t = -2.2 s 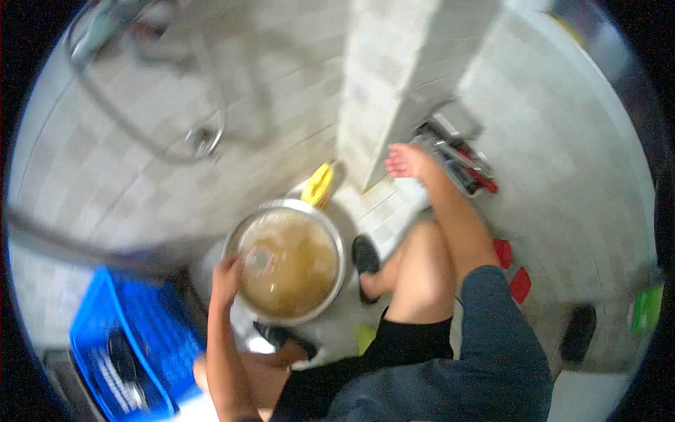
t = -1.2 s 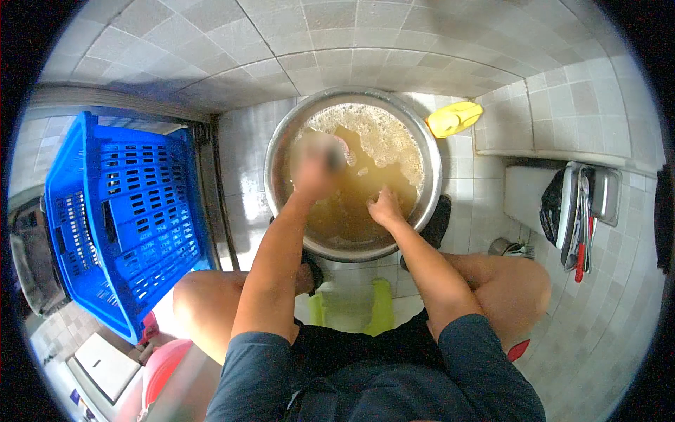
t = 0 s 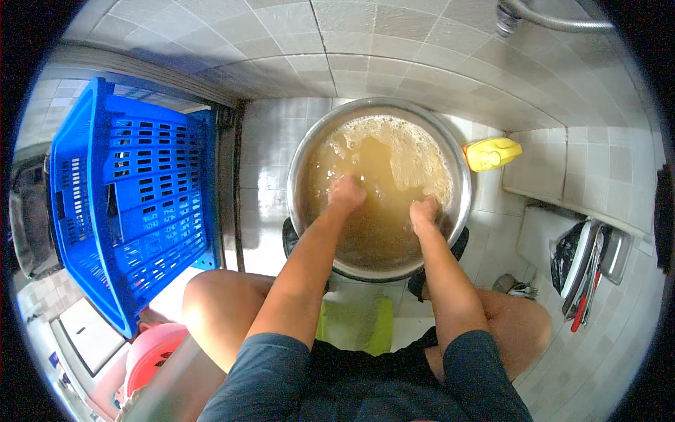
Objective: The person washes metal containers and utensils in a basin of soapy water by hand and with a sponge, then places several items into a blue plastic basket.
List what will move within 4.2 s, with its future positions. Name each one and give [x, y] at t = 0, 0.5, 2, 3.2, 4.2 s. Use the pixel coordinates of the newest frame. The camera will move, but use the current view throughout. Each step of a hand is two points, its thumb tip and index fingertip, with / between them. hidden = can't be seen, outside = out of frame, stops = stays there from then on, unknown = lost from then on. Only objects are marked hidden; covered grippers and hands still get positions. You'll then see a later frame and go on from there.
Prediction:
left hand: [360, 192]/[352, 177] [363, 203]/[359, 193] [55, 194]/[60, 190] [112, 225]/[113, 214] [102, 230]/[105, 224]
right hand: [416, 203]/[421, 196] [376, 201]/[379, 191] [410, 226]/[416, 228] [406, 238]/[410, 238] [406, 246]/[408, 242]

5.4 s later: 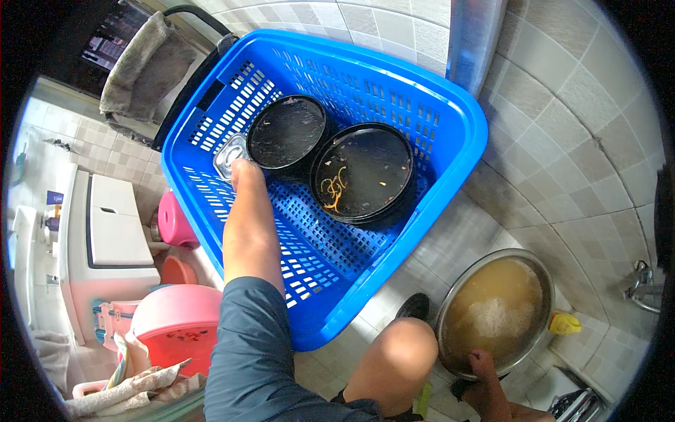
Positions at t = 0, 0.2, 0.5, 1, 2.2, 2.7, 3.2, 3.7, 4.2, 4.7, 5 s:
stack of square steel containers: [236, 160] [222, 161] [239, 159] [238, 152] [244, 155] [228, 151] [212, 133] [310, 96] [527, 331] [501, 320] [502, 317]
square steel lid with round sticker: [233, 157] [220, 158] [236, 156] [235, 148] [239, 151] [221, 147] [198, 129] [237, 54] [527, 321] [502, 318] [504, 314]
left hand: [237, 166]/[245, 184] [231, 168]/[239, 181] [238, 166]/[246, 185] [238, 155]/[244, 176] [234, 157]/[237, 174] [222, 155]/[233, 174] [190, 139]/[201, 152] [226, 129]/[233, 119] [511, 326]/[508, 327] [493, 316]/[487, 309] [491, 306]/[487, 298]
right hand: [471, 355]/[473, 354] [469, 353]/[471, 353] [472, 353]/[474, 353] [474, 352]/[475, 352] [470, 355]/[471, 353] [470, 355]/[472, 352] [474, 353]/[475, 353] [493, 332]/[494, 331] [546, 338]/[532, 319] [521, 329]/[515, 322] [510, 324]/[512, 317]

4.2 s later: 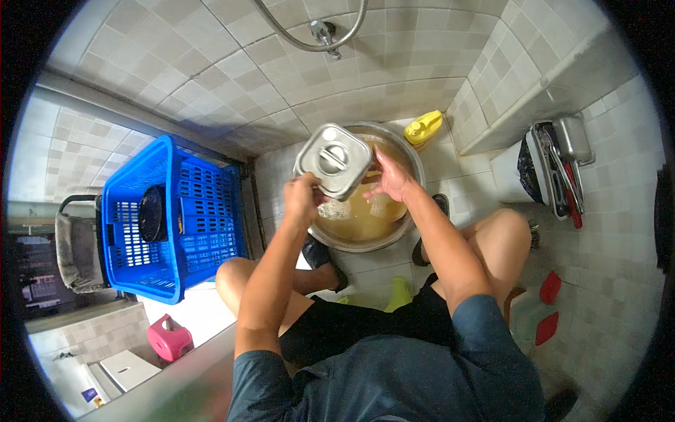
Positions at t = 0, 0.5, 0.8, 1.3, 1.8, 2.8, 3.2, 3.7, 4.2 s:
stack of square steel containers: [337, 165] [363, 184] [367, 182] [361, 179] [350, 182] [351, 180] [358, 179] stops
square steel lid with round sticker: [333, 160] [361, 180] [364, 176] [358, 175] [369, 170] [372, 152] hidden hidden hidden
square steel lid: hidden hidden hidden hidden [347, 178] [348, 177] [354, 175] [376, 178] hidden
square steel lid: hidden hidden hidden hidden hidden hidden hidden [354, 176] [383, 179]
left hand: [313, 177]/[316, 179] [345, 186]/[339, 188] [343, 184]/[337, 183] [344, 184]/[342, 178] [338, 188]/[333, 180] [331, 193]/[326, 191] [341, 193]/[334, 189] [337, 191]/[335, 187] [344, 195]/[344, 191]
right hand: [377, 148]/[364, 155] [385, 169]/[385, 172] [377, 176]/[379, 171] [377, 172]/[379, 173] [385, 170]/[384, 172] [374, 173]/[387, 166] [371, 178]/[377, 174] [371, 181]/[379, 180] [381, 188]/[385, 191]

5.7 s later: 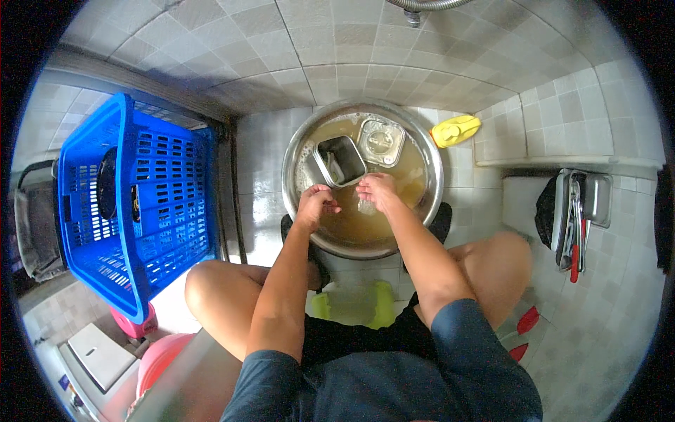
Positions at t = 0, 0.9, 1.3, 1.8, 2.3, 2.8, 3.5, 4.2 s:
stack of square steel containers: [340, 161] [333, 145] [329, 167] [359, 187] [343, 184] [337, 185] [329, 195] [368, 189]
cucumber piece: hidden [333, 140] [333, 140] [340, 160] [347, 182] [393, 182] [407, 185] [396, 188]
left hand: [327, 191]/[327, 191] [336, 168]/[338, 177] [337, 184]/[335, 190] [352, 204]/[349, 207] [340, 201]/[338, 204] [346, 200]/[343, 203] [338, 199]/[335, 200] [339, 197]/[329, 179]
right hand: [361, 175]/[361, 176] [358, 171]/[357, 170] [371, 156]/[371, 155] [364, 184]/[361, 176] [347, 192]/[353, 176] [390, 199]/[401, 189] [411, 205]/[417, 192] [408, 207]/[418, 195]

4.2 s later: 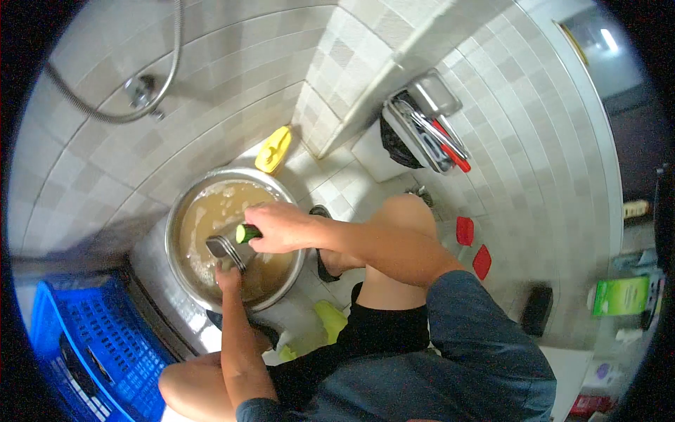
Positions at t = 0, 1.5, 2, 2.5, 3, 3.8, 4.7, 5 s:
stack of square steel containers: [230, 250] [232, 244] [242, 237] stops
cucumber piece: [248, 233] hidden [259, 254] [235, 222] [231, 210] [251, 221] hidden hidden
small metal tongs: hidden hidden [246, 279] [231, 276] [227, 271] hidden hidden [197, 231]
left hand: [231, 269]/[215, 261] [235, 262]/[230, 261] [233, 260]/[238, 260] [212, 261]/[222, 256] [216, 263]/[228, 258] [224, 273]/[221, 274] [206, 256]/[206, 257] [208, 240]/[206, 242]
right hand: [254, 243]/[256, 227] [268, 267]/[268, 253] [278, 252]/[277, 240] [261, 232]/[263, 212] [261, 219]/[265, 204] [270, 220]/[274, 205] [263, 235]/[256, 219] [259, 230]/[256, 220]

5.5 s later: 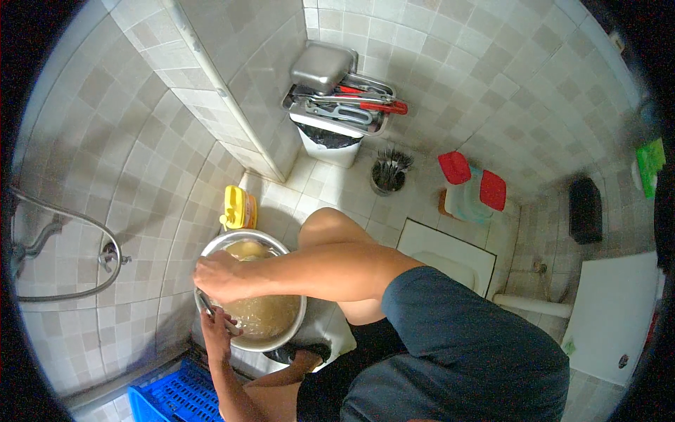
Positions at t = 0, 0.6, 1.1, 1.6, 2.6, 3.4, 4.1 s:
cucumber piece: hidden hidden [199, 285] [180, 284] [164, 277] [108, 246] [129, 239]
small metal tongs: [206, 305] [192, 318] [192, 316] [192, 314] [166, 322] [156, 317] [157, 319]
left hand: [220, 310]/[219, 308] [207, 319]/[208, 318] [200, 321]/[203, 326] [201, 319]/[202, 322] [176, 325]/[179, 325] [165, 322]/[169, 321] [166, 323]/[170, 323]
right hand: [219, 289]/[216, 283] [218, 275]/[215, 270] [208, 287]/[197, 280] [184, 282]/[184, 287] [163, 279]/[162, 275] [113, 256]/[110, 244] [126, 257]/[129, 246]

